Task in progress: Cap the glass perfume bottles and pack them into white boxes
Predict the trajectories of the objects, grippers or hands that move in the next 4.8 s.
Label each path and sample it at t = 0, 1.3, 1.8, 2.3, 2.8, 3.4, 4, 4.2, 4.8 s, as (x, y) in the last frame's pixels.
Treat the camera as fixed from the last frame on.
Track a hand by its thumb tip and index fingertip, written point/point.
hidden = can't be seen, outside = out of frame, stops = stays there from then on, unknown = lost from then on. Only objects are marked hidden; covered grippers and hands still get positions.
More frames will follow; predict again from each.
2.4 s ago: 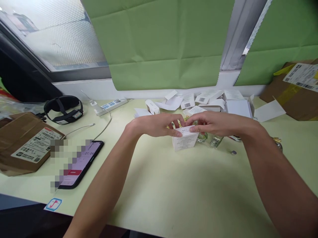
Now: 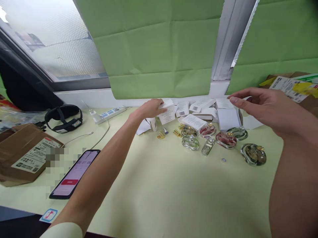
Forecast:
white printed perfume box: (167, 112) hidden (164, 118) stops
white box with flower picture: (194, 123) (198, 123) (203, 95) (184, 162) (205, 149) (200, 153) (200, 153) (200, 154) (200, 158)
left hand: (167, 110)/(163, 106) (187, 126)/(202, 117) (193, 112)/(200, 85) unknown
right hand: (230, 101)/(229, 101) (275, 90)/(268, 90) unknown

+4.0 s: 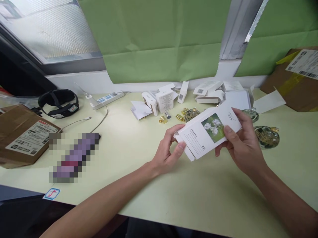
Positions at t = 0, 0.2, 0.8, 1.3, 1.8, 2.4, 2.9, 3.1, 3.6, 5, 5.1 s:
white box with flower picture: (209, 130) (209, 131) (209, 136) (207, 142) (207, 144) (206, 143) (207, 144) (208, 138) (208, 137) (197, 164) (188, 162)
left hand: (184, 145)/(185, 127) (185, 146)/(184, 128) (193, 160)/(188, 136) (197, 175)/(199, 141) (199, 175)/(200, 145) (199, 175)/(199, 143) (204, 186)/(197, 143) (203, 178)/(197, 140) (202, 176)/(195, 138) (194, 153)/(191, 128) (191, 147)/(189, 129)
right hand: (224, 128)/(230, 109) (224, 129)/(230, 108) (226, 129)/(227, 109) (224, 130)/(220, 113) (224, 131)/(219, 114) (222, 130)/(218, 114) (222, 131)/(219, 114) (225, 131)/(225, 112) (224, 131)/(225, 112) (204, 150)/(199, 130) (199, 153)/(196, 131)

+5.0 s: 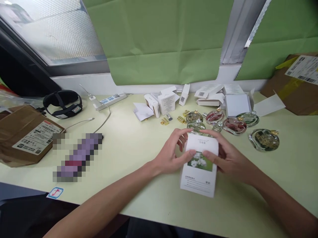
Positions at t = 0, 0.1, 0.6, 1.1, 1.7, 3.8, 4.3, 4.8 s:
white box with flower picture: (200, 165) (191, 163) (179, 153) (176, 152) (167, 157) (146, 146) stops
left hand: (195, 154)/(193, 131) (192, 149)/(190, 131) (177, 141)/(179, 127) (176, 133)/(177, 126) (177, 148)/(178, 137) (189, 121)/(184, 120) (161, 128)/(154, 122) (173, 129)/(171, 105)
right hand: (205, 152)/(201, 132) (200, 155)/(197, 133) (244, 128)/(247, 131) (248, 127)/(246, 132) (264, 118)/(268, 118) unknown

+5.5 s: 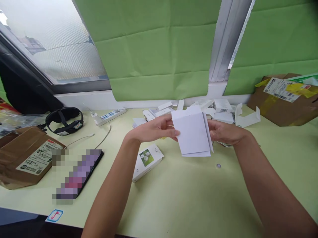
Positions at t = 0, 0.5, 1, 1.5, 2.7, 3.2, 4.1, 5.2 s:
white box with flower picture: (148, 162) (148, 162) (148, 162) (155, 155) (165, 146) (168, 148) (173, 149) (176, 148)
plain white cardboard insert: (192, 132) (194, 126) (190, 134) (190, 119) (170, 120) (167, 126) (169, 130) (175, 136)
left hand: (181, 135)/(189, 122) (183, 124)/(183, 108) (186, 131)/(185, 106) (160, 166)/(159, 142) (166, 144)/(160, 136) (170, 147)/(161, 135) (167, 144)/(164, 135) (169, 146)/(168, 134)
right hand: (207, 136)/(188, 124) (198, 127)/(187, 115) (196, 130)/(185, 114) (202, 121)/(192, 105) (179, 127)/(173, 118) (173, 134)/(170, 122) (178, 137)/(173, 131) (180, 137)/(179, 137)

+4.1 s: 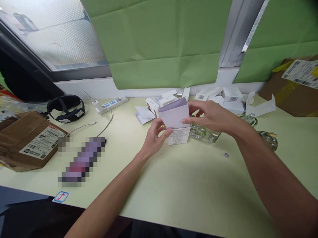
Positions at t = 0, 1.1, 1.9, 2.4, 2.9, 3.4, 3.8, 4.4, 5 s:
plain white cardboard insert: (175, 115) (181, 122) (181, 125) (181, 125) (177, 130) (175, 129) (176, 127) (176, 129) (178, 125)
left hand: (171, 130)/(168, 121) (174, 133)/(172, 121) (173, 128)/(175, 122) (172, 129)/(175, 121) (170, 133)/(174, 122) (170, 133)/(174, 121) (171, 132)/(173, 120) (172, 133)/(174, 121) (174, 132)/(172, 119)
right hand: (185, 122)/(179, 116) (187, 122)/(185, 123) (182, 124)/(182, 126) (182, 122)/(182, 126) (178, 129)/(179, 133) (178, 129)/(185, 136) (179, 125)/(182, 132) (180, 129)/(187, 136) (182, 123)/(182, 123)

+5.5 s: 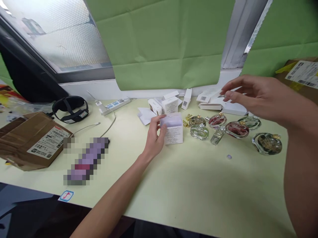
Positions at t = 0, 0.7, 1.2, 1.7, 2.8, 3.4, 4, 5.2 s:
white box with flower picture: (173, 131) (163, 131) (158, 147) (162, 148) stops
plain white cardboard insert: (172, 121) (160, 120) hidden hidden hidden hidden hidden hidden
left hand: (166, 125)/(166, 118) (150, 123)/(153, 116) (154, 128)/(159, 131) (156, 125)/(161, 125) (157, 118)/(163, 121) (179, 127)/(181, 127) (171, 123)/(178, 121) (191, 142)/(186, 135)
right hand: (225, 93)/(223, 93) (242, 92)/(237, 87) (242, 117)/(245, 109) (244, 119)/(250, 107) (243, 122)/(248, 109) (239, 123)/(251, 108) (207, 135)/(211, 116) (250, 131)/(240, 126)

